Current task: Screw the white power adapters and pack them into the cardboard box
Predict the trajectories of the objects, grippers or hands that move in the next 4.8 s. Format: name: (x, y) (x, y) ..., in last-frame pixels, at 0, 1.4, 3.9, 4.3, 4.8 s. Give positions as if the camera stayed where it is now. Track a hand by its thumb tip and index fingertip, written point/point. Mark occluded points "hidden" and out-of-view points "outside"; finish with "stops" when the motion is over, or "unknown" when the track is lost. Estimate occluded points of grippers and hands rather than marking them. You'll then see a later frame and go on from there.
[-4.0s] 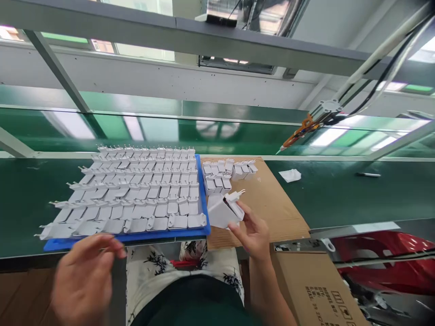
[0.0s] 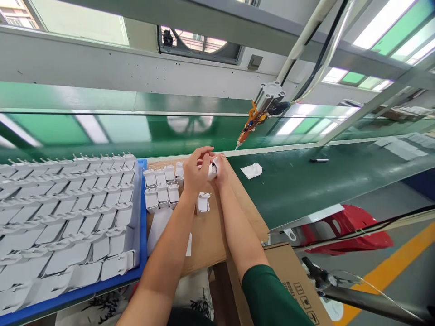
white power adapter: (212, 169) (209, 155) (210, 163) hidden hidden
white power adapter: (199, 172) (199, 172) (199, 172) (201, 170) (205, 159)
left hand: (208, 155)/(214, 149) (211, 173)/(216, 149) (188, 152)/(180, 144) (188, 153)/(180, 145) (189, 152)/(186, 145)

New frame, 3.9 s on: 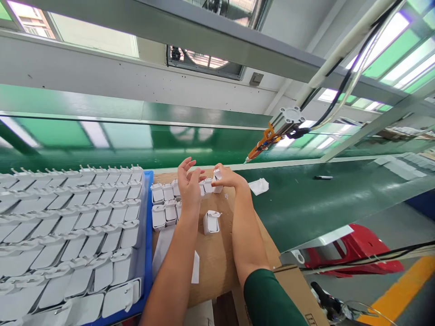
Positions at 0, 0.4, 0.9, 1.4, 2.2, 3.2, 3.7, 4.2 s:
white power adapter: (208, 186) (210, 185) (217, 176) (214, 181) (212, 178) (215, 177) (212, 183) hidden
left hand: (200, 168)/(191, 159) (199, 169)/(191, 159) (200, 168)/(197, 160) (205, 161)/(219, 167) (212, 163)/(223, 174) (174, 165)/(180, 162) stops
right hand: (213, 186)/(214, 171) (209, 196)/(202, 176) (219, 186)/(217, 169) (218, 198)/(219, 167) (218, 167)/(221, 169) (213, 186)/(210, 161) (209, 192)/(202, 170) (204, 197)/(191, 166)

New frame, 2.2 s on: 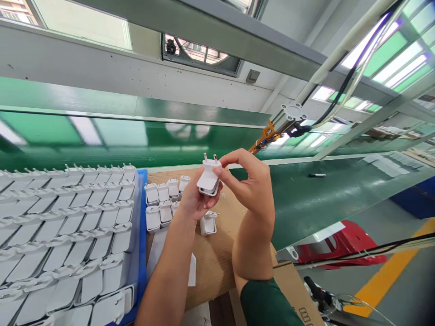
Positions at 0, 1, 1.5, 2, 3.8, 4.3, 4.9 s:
white power adapter: (197, 188) (197, 188) (197, 188) (198, 188) (205, 183) (213, 172) (201, 181)
left hand: (209, 162)/(220, 173) (169, 164)/(176, 161) (167, 165)/(172, 161) (169, 165)/(173, 162) (194, 159)/(204, 170) (170, 165)/(176, 162) (154, 171)/(160, 167)
right hand: (215, 167)/(219, 169) (210, 185)/(207, 160) (206, 191)/(199, 168) (200, 197)/(187, 165) (208, 169)/(205, 166) (206, 184)/(210, 150) (194, 193)/(192, 161)

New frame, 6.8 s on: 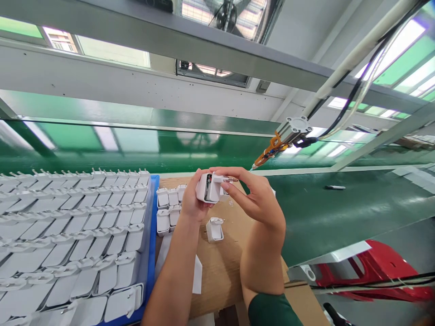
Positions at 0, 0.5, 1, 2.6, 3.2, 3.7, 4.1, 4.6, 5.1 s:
white power adapter: (215, 230) (215, 230) (215, 230) (215, 230) (221, 214) (221, 195) (229, 196) hidden hidden
white power adapter: (210, 187) (210, 186) (212, 176) (210, 182) (210, 182) hidden hidden hidden hidden
white power adapter: hidden hidden hidden (187, 216) (187, 216) (187, 216) (187, 216) (213, 179) (212, 184)
left hand: (201, 166)/(214, 174) (202, 168)/(213, 174) (182, 170)/(184, 166) (205, 175)/(198, 173) (203, 174)/(200, 170) (212, 174)/(217, 170) (198, 169)/(207, 171) (199, 166)/(206, 167) (202, 168)/(211, 171)
right hand: (225, 185)/(215, 175) (220, 183)/(209, 173) (206, 190)/(213, 153) (230, 186)/(232, 182) (217, 224)/(220, 203) (212, 194)/(214, 178) (190, 176)/(183, 178) (211, 199)/(211, 164) (222, 179)/(220, 167)

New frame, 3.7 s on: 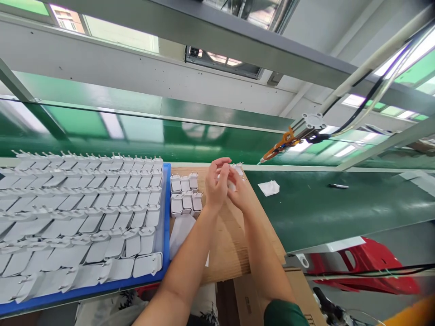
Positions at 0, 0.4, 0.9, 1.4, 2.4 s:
white power adapter: (197, 202) (197, 202) (225, 169) (225, 174) (227, 169)
left hand: (225, 164)/(229, 161) (212, 159)/(219, 161) (214, 156)/(219, 157) (218, 158)/(224, 161) (220, 157)/(222, 160)
right hand: (222, 184)/(224, 169) (202, 166)/(194, 167) (226, 185)/(227, 154) (238, 168)/(237, 157) (234, 161)/(234, 158)

